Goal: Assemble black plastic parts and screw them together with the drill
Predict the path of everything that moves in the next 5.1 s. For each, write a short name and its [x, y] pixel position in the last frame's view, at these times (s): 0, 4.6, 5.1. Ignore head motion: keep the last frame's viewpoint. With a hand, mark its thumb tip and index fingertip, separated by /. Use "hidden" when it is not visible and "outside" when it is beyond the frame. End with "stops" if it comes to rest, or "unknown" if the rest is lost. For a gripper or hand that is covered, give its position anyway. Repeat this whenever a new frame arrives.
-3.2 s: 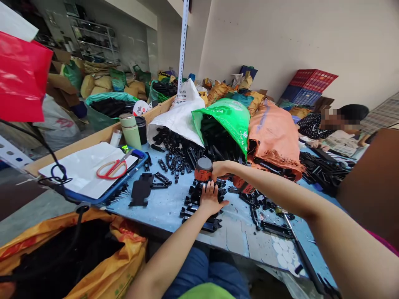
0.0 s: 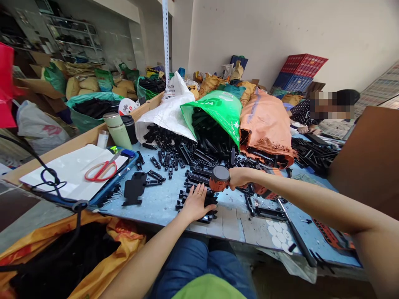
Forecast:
orange cordless drill: [240, 180] [313, 206] [313, 206]
bunch of assembled black plastic brackets: [197, 191] [215, 183] [210, 185]
right hand: [232, 192]/[229, 187] [218, 200]/[223, 202] [213, 205]/[221, 202]

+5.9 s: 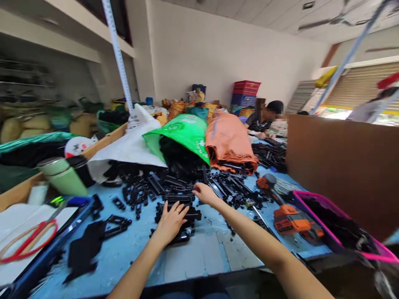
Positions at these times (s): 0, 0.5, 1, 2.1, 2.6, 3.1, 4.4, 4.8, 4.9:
bunch of assembled black plastic brackets: [180, 216] [173, 216] [174, 226] outside hidden hidden hidden hidden hidden
wide black plastic bar: hidden hidden hidden hidden hidden hidden [214, 257] [208, 228] [210, 233]
black ball-end link: hidden hidden hidden hidden hidden hidden [182, 240] [189, 241] [194, 232]
left hand: [183, 216]/[190, 206] [173, 243]/[175, 245] [169, 223]/[170, 227] unknown
right hand: [194, 191]/[194, 189] [180, 202]/[174, 197] [174, 220]/[170, 214] outside outside [197, 233]/[195, 234] [213, 251]/[205, 248] [210, 228]/[208, 217] [211, 223]/[204, 216]

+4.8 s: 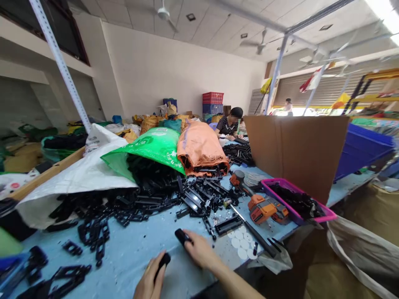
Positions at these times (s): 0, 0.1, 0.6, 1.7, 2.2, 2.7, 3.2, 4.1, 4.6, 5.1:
wide black plastic bar: [186, 241] [186, 246] [181, 246] [181, 265] [166, 262] [166, 265] [175, 261] [175, 261] [170, 265] [168, 266]
black ball-end link: [163, 263] [167, 251] [172, 247] [171, 294] [170, 291] [169, 289] stops
narrow black plastic arm: hidden hidden hidden [205, 179] [198, 215] [198, 267] [205, 265] stops
left hand: [164, 263]/[168, 248] [168, 257]/[168, 243] [172, 252]/[173, 237] [166, 270]/[179, 261] [182, 263]/[185, 251] [194, 276]/[186, 253] [188, 235]/[186, 226] [151, 243]/[148, 238] [150, 272]/[149, 264] [151, 275]/[156, 262]
right hand: [186, 241]/[184, 229] [185, 234]/[179, 229] [184, 249]/[177, 233] [208, 186]/[206, 178] [202, 218]/[204, 214] [199, 266]/[202, 261] [203, 267]/[206, 261] [220, 201]/[220, 199] [194, 249]/[194, 247] [190, 257]/[186, 259]

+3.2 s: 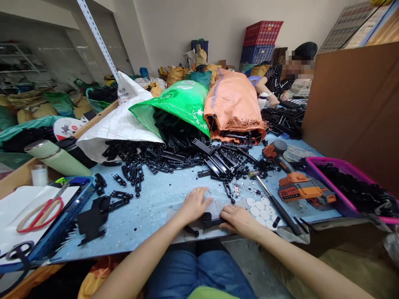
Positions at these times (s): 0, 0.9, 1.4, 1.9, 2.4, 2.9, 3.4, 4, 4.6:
wide black plastic bar: [198, 218] [198, 218] [191, 217] [191, 217] [194, 219] [189, 219] [187, 223] [210, 252] [174, 183]
black ball-end link: [191, 230] [191, 230] [191, 230] [188, 228] [188, 230] [188, 232] [183, 232] hidden hidden
narrow black plastic arm: [221, 221] [220, 220] [220, 220] [220, 220] [227, 220] [225, 216] [228, 222] [232, 251] [183, 185]
left hand: [209, 196]/[207, 187] [175, 194]/[173, 189] [174, 215]/[173, 209] [175, 217]/[179, 209] [213, 230]/[210, 212] [192, 228]/[190, 231] [184, 229]/[184, 234] [196, 246]/[199, 249] [182, 185]/[177, 177]
right hand: [221, 225]/[224, 220] [247, 171]/[247, 169] [214, 209]/[214, 207] [209, 214]/[206, 214] [215, 227]/[208, 211] [190, 228]/[182, 212] [180, 227]/[174, 214] [226, 235]/[229, 248] [196, 151]/[198, 142]

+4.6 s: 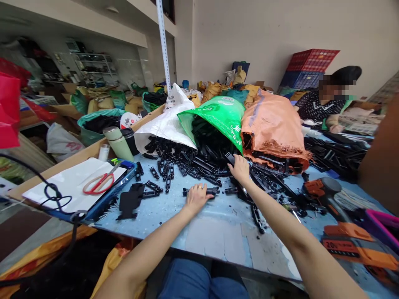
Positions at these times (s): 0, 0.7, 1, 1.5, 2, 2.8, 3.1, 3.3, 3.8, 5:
wide black plastic bar: [201, 191] [197, 183] stops
narrow black plastic arm: [209, 195] [197, 189] stops
wide black plastic bar: [231, 159] [225, 218] [216, 206] [221, 214] [212, 214] [206, 227] [206, 227] [205, 226] [203, 230] [215, 230]
black ball-end link: hidden [192, 202] [203, 211] [211, 213] [209, 219] [209, 245] [211, 248] [208, 247] hidden [211, 242]
narrow black plastic arm: hidden hidden hidden hidden hidden [245, 234] [247, 223] [239, 249] [238, 247] [252, 245]
left hand: [211, 195]/[206, 186] [194, 203]/[195, 197] [204, 212]/[207, 206] [212, 218]/[214, 207] [209, 218]/[209, 205] [216, 230]/[222, 220] [221, 231]/[223, 225] [222, 233]/[226, 225] [232, 257]/[228, 229] [234, 183]/[233, 182]
right hand: [229, 165]/[232, 157] [229, 220]/[225, 211] [214, 208]/[220, 195] [221, 221]/[215, 203] [218, 218]/[215, 201] [251, 236]/[241, 229] [247, 228]/[249, 222] [245, 250]/[245, 243] [241, 252]/[246, 247] [272, 210]/[269, 207]

